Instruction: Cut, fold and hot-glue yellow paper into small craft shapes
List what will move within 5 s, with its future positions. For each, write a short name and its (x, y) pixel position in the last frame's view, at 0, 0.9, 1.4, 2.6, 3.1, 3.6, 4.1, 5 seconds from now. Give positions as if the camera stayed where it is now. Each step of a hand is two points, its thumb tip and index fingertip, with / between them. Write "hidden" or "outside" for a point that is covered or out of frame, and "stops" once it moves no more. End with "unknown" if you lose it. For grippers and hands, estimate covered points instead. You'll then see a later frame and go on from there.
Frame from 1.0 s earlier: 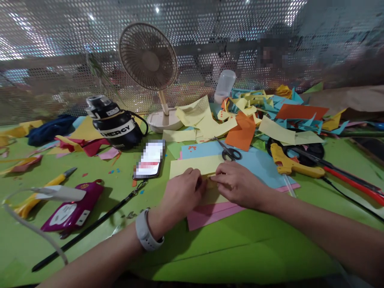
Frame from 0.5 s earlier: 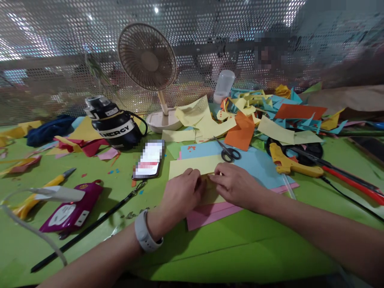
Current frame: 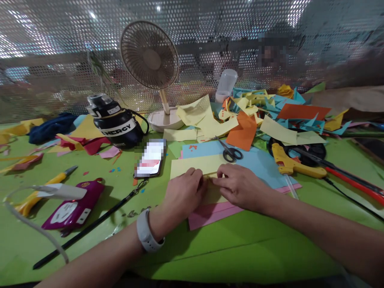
left hand: (204, 178)/(199, 184) (221, 216)/(210, 188) (220, 216)/(209, 186) (224, 221)/(210, 193) (223, 221)/(209, 191) (225, 221)/(210, 195) (227, 223)/(211, 192) (225, 225)/(209, 197)
right hand: (221, 185)/(214, 185) (218, 183)/(212, 183) (224, 180)/(215, 182) (219, 186)/(218, 185) (233, 159)/(231, 160) (213, 180)/(224, 185) (215, 179)/(225, 184) (216, 183)/(223, 186)

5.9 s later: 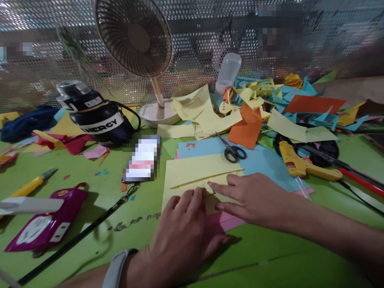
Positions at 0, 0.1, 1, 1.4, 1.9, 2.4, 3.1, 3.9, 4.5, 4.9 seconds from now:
left hand: (227, 236)/(207, 201) (226, 235)/(209, 203) (226, 236)/(210, 209) (227, 235)/(209, 208) (228, 238)/(210, 205) (232, 241)/(211, 195) (229, 239)/(211, 197) (218, 249)/(204, 204) (220, 253)/(203, 207) (218, 244)/(202, 207)
right hand: (220, 204)/(211, 188) (222, 209)/(208, 186) (215, 209)/(208, 182) (222, 212)/(213, 184) (222, 213)/(212, 184) (229, 225)/(211, 190) (229, 227)/(212, 192) (226, 226)/(212, 192) (207, 202)/(224, 204) (214, 199)/(229, 204)

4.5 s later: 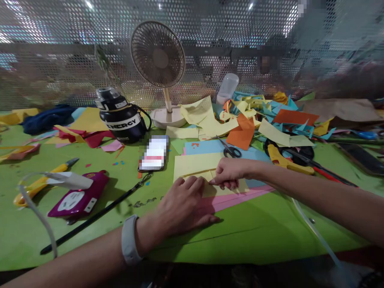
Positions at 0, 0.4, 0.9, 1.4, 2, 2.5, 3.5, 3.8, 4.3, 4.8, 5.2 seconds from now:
folded yellow paper shape: (209, 175) (210, 175) (210, 175) (211, 176) (216, 158) (220, 157) (218, 161) (216, 157) (219, 179) (212, 162) (212, 163)
left hand: (220, 221)/(205, 192) (218, 214)/(205, 191) (216, 187)/(203, 198) (206, 187)/(187, 201) (213, 158)/(203, 176) (223, 157)/(216, 150) (221, 163)/(217, 157) (220, 159)/(215, 150) (218, 176)/(217, 176) (218, 163)/(214, 168) (218, 160)/(215, 163)
right hand: (209, 187)/(223, 188) (215, 185)/(227, 189) (213, 188)/(227, 188) (213, 182)/(226, 184) (222, 156)/(222, 157) (224, 151)/(226, 157) (219, 157)/(225, 161) (219, 156)/(220, 161) (224, 178)/(222, 182) (231, 158)/(219, 157) (231, 158)/(222, 162)

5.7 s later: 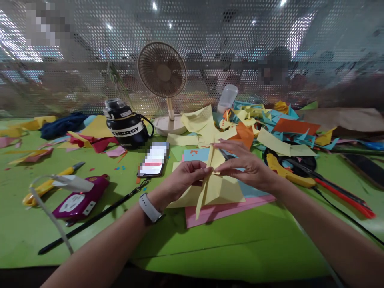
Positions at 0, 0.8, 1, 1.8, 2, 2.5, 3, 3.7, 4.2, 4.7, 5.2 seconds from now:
left hand: (214, 170)/(208, 177) (217, 174)/(214, 176) (219, 175)/(215, 176) (218, 171)/(213, 176) (218, 172)/(213, 176) (217, 172)/(212, 176) (219, 175)/(213, 178) (214, 167)/(209, 171) stops
right hand: (221, 171)/(214, 172) (219, 164)/(218, 164) (217, 167)/(216, 159) (215, 168)/(217, 161) (213, 169)/(219, 169) (213, 171)/(221, 170) (215, 167)/(219, 171) (215, 165)/(220, 171) (215, 164)/(218, 166) (218, 170)/(215, 166) (219, 175)/(215, 172)

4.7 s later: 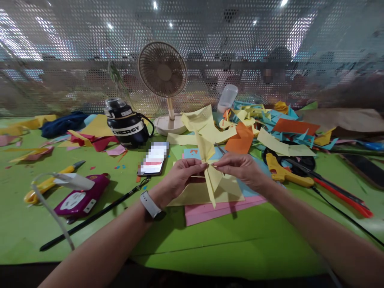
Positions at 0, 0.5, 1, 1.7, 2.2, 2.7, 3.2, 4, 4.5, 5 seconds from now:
folded yellow paper shape: (208, 167) (207, 171) (209, 171) (210, 173) (209, 179) (209, 178) (209, 178) (206, 169) (206, 164) (205, 159)
left hand: (209, 167)/(206, 169) (210, 165)/(206, 170) (215, 169)/(205, 176) (215, 170)/(211, 176) (215, 176)/(212, 182) (214, 175)/(212, 180) (211, 174)/(208, 179) (208, 165)/(204, 170) (207, 162)/(203, 168) (208, 161)/(209, 166)
right hand: (217, 169)/(215, 165) (218, 174)/(214, 171) (217, 162)/(222, 176) (215, 173)/(219, 179) (214, 178)/(218, 184) (216, 176)/(219, 182) (216, 176)/(220, 182) (215, 184)/(202, 183) (213, 182)/(207, 177) (213, 172)/(216, 178)

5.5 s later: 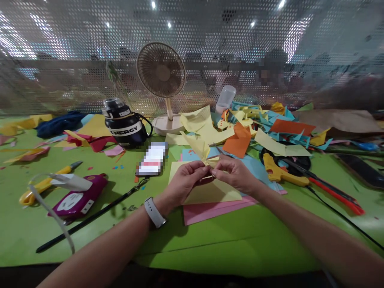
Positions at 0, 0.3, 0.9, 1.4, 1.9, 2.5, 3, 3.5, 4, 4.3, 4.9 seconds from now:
folded yellow paper shape: (204, 158) (204, 158) (205, 157) (204, 158) (202, 158) (199, 155) (200, 156) (199, 155) (202, 156) (216, 163) (215, 184)
left hand: (213, 169)/(210, 171) (212, 170)/(210, 172) (212, 170)/(212, 171) (212, 169)/(210, 172) (212, 168)/(210, 174) (206, 161)/(207, 165) (208, 164)/(204, 169) (207, 162)/(206, 167) (213, 168)/(207, 163) (214, 178)/(215, 172) (213, 182)/(214, 184)
right hand: (211, 172)/(215, 178) (212, 172)/(217, 179) (212, 172)/(217, 178) (211, 173)/(217, 179) (210, 172)/(216, 179) (207, 169)/(210, 174) (205, 170)/(204, 182) (215, 159)/(216, 176) (211, 166)/(217, 176) (229, 154)/(227, 140) (223, 180)/(220, 181)

